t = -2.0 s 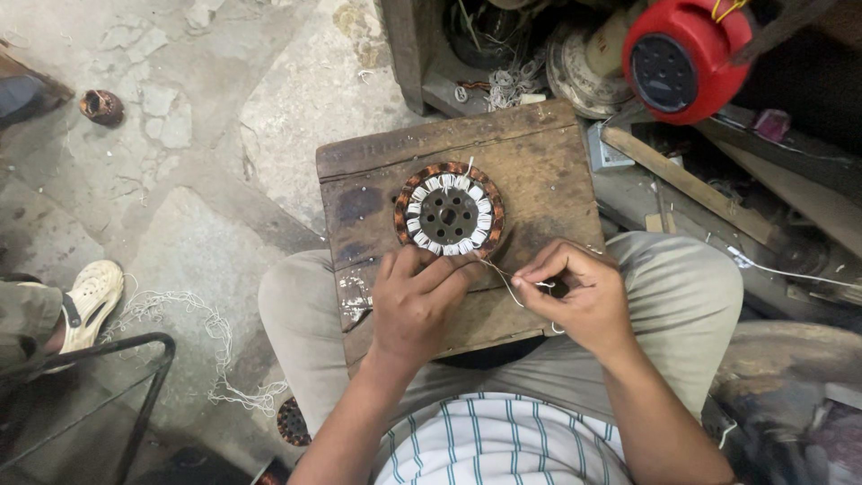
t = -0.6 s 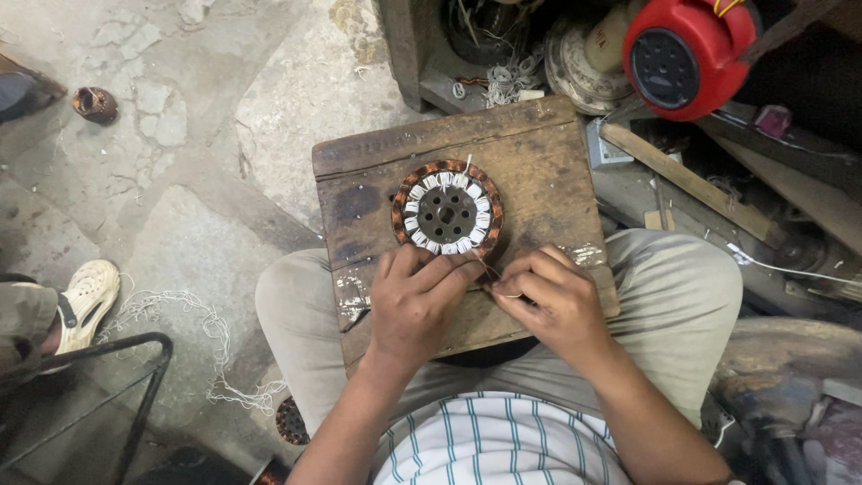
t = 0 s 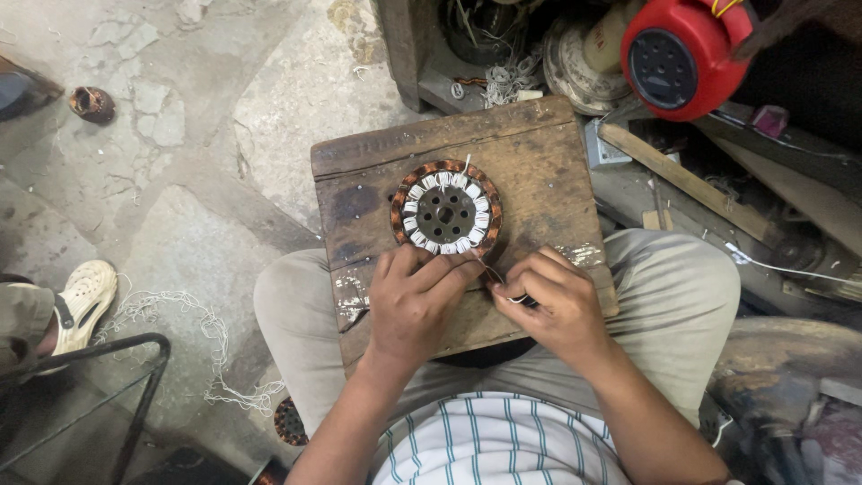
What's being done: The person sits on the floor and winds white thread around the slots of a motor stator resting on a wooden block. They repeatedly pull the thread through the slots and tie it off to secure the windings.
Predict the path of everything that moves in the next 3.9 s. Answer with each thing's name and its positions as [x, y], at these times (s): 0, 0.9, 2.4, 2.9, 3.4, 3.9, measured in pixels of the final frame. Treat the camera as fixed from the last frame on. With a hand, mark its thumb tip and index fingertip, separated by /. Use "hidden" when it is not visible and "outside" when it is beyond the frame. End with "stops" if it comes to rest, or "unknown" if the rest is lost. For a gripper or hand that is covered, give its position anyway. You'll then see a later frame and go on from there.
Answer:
white thread with wire needle: [509, 292] [492, 287] [514, 291] stops
left hand: [464, 277]/[474, 260] [474, 275]/[477, 263] [473, 284]/[484, 267] [473, 272]/[475, 257] [475, 262]/[467, 254] [472, 261]/[466, 246]
right hand: [493, 292]/[508, 291] [483, 299]/[490, 284] [496, 290]/[510, 271] [518, 288]/[530, 285] [520, 281]/[526, 276] [523, 277]/[535, 271]

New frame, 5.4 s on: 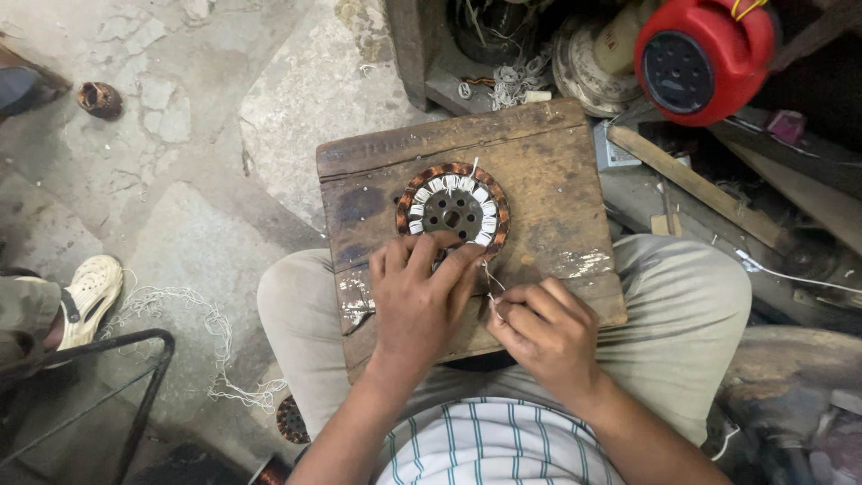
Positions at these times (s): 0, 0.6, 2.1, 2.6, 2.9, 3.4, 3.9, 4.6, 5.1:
white thread with wire needle: [493, 296] [494, 307] [518, 306] [517, 307] [517, 307] [514, 302] [502, 267] [517, 282] [524, 297]
left hand: [477, 264]/[475, 247] [486, 271]/[475, 250] [486, 272]/[466, 250] [485, 269]/[474, 253] [485, 269]/[472, 244] [482, 263]/[473, 242] [404, 224]/[405, 216] [412, 215]/[412, 211] [472, 240]/[463, 229]
right hand: [493, 309]/[501, 308] [485, 304]/[494, 301] [532, 284]/[542, 280] [532, 286]/[543, 282] [532, 281]/[542, 279] [523, 281]/[531, 279] [520, 284]/[525, 258] [551, 310]/[552, 314] [554, 312]/[548, 279]

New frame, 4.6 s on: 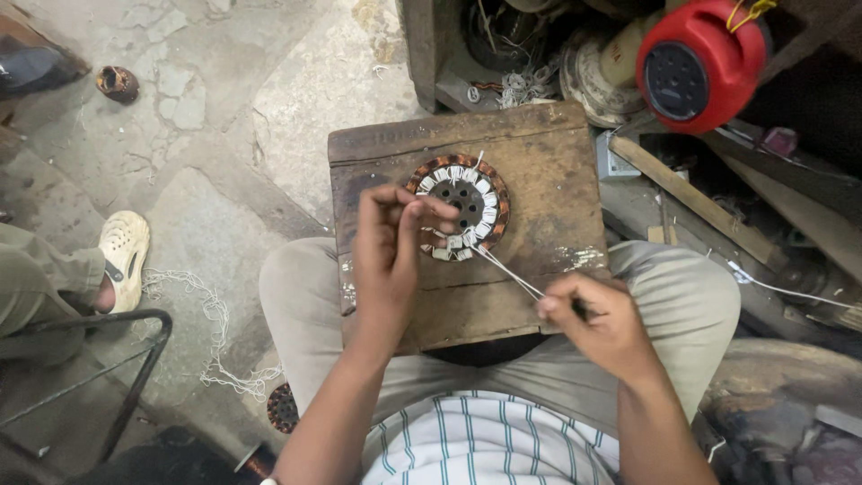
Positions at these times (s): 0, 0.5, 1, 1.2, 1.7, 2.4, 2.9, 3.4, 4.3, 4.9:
white thread with wire needle: [512, 273] [518, 289] [530, 304] [527, 297] [521, 280] [542, 272] stops
left hand: [415, 201]/[416, 198] [471, 230]/[463, 218] [497, 252]/[485, 243] [494, 245]/[481, 236] [487, 244]/[472, 234] [484, 263]/[474, 248] [472, 272]/[482, 253] stops
right hand: [544, 305]/[544, 309] [546, 306]/[542, 274] [558, 327]/[558, 308] [582, 308]/[588, 293] [513, 277]/[518, 257] [546, 262]/[554, 258] [541, 274]/[550, 270] [537, 273]/[544, 269] [542, 265]/[548, 267] [540, 268]/[549, 274]

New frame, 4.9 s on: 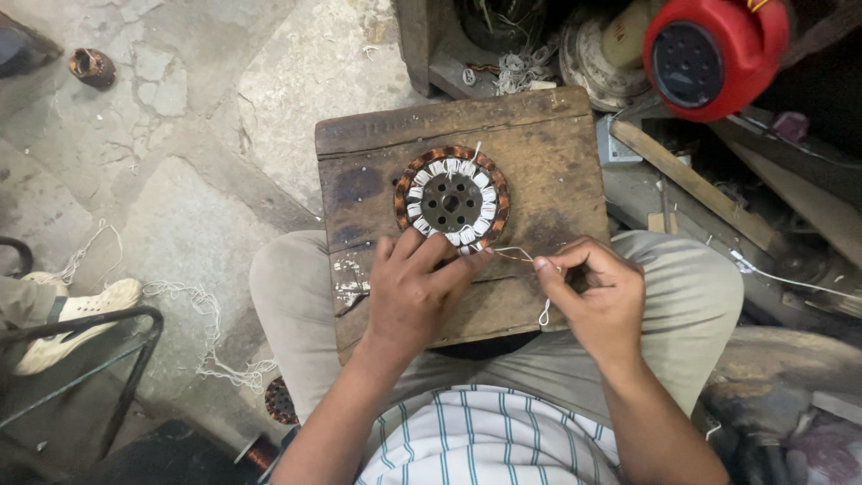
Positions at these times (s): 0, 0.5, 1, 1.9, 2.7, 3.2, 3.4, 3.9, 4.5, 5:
white thread with wire needle: [537, 264] [537, 264] [534, 263] [530, 263] [530, 262] [530, 265] [524, 260] [518, 255] [513, 254] [503, 258]
left hand: [470, 272]/[486, 253] [473, 272]/[486, 256] [476, 272]/[485, 256] [471, 269]/[483, 257] [469, 238]/[469, 222] [464, 229]/[465, 213] [467, 224]/[463, 210] [459, 214]/[465, 205] [475, 234]/[467, 213] [367, 184]/[348, 191]
right hand: [540, 264]/[550, 270] [536, 264]/[550, 272] [534, 259]/[542, 261] [523, 264]/[533, 260] [523, 263]/[536, 263] [520, 264]/[534, 264] [520, 265]/[530, 259] [498, 266]/[516, 262] [495, 264]/[516, 260] [521, 290]/[521, 274]

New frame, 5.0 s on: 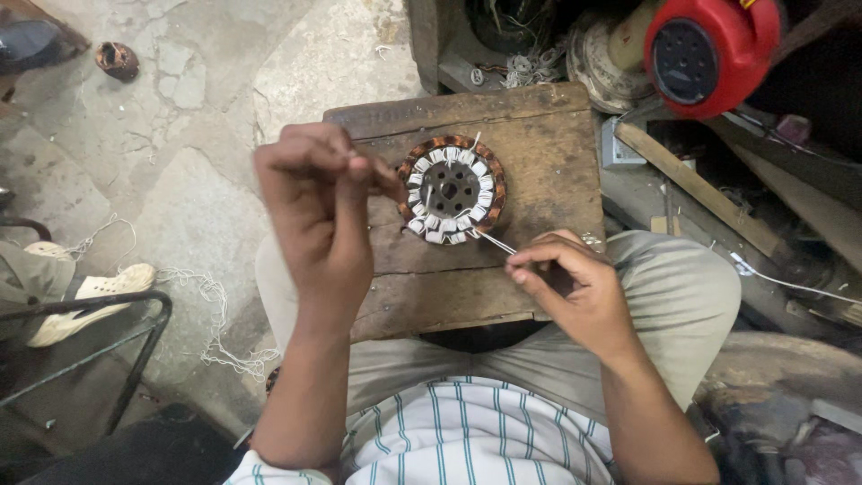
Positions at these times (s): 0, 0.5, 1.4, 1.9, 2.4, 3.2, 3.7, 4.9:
white thread with wire needle: [494, 242] [484, 247] [532, 276] [539, 285] [528, 307] [527, 280] [549, 297] [533, 271]
left hand: [364, 163]/[345, 168] [526, 351]/[501, 324] [664, 433]/[671, 427] [475, 221]/[464, 205] [486, 234]/[473, 221] [491, 235]/[477, 229] [488, 236]/[475, 205] [491, 252]/[474, 216]
right hand: [515, 278]/[514, 262] [497, 304]/[496, 248] [564, 271]/[539, 287] [569, 270]/[562, 311] [546, 354]/[546, 366] [537, 277]/[540, 256] [611, 310]/[616, 305] [541, 277]/[557, 287]

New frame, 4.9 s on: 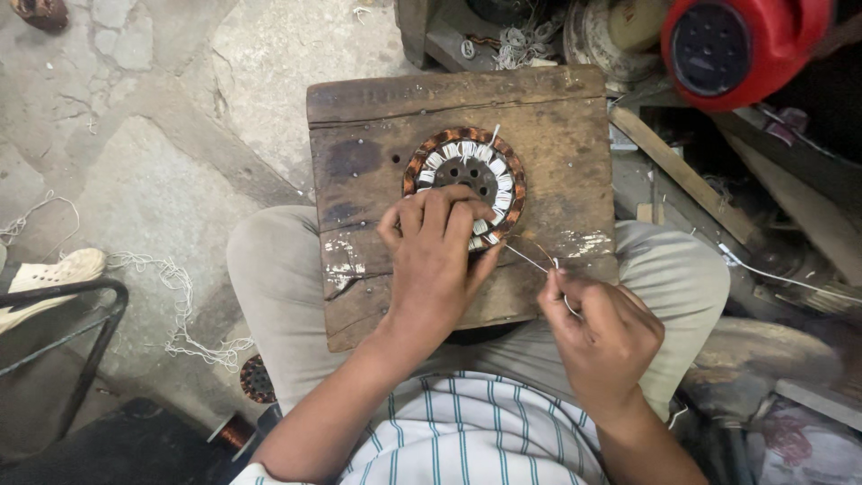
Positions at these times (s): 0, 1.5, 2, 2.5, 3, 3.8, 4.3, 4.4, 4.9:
white thread with wire needle: [541, 269] [541, 268] [541, 271] [545, 258] [530, 252] [538, 259] [528, 251] [524, 261] [530, 255]
left hand: [496, 249]/[482, 211] [498, 250]/[484, 210] [497, 251]/[483, 211] [495, 254]/[486, 212] [498, 249]/[484, 212] [499, 248]/[484, 211] [498, 248]/[485, 210] [499, 249]/[485, 209] [494, 253]/[468, 191]
right hand: [550, 276]/[567, 287] [539, 277]/[556, 298] [536, 277]/[555, 290] [533, 247]/[554, 251] [545, 226]/[558, 219] [551, 223]/[561, 221] [544, 252]/[553, 259] [538, 257]/[545, 257] [491, 251]/[536, 217]

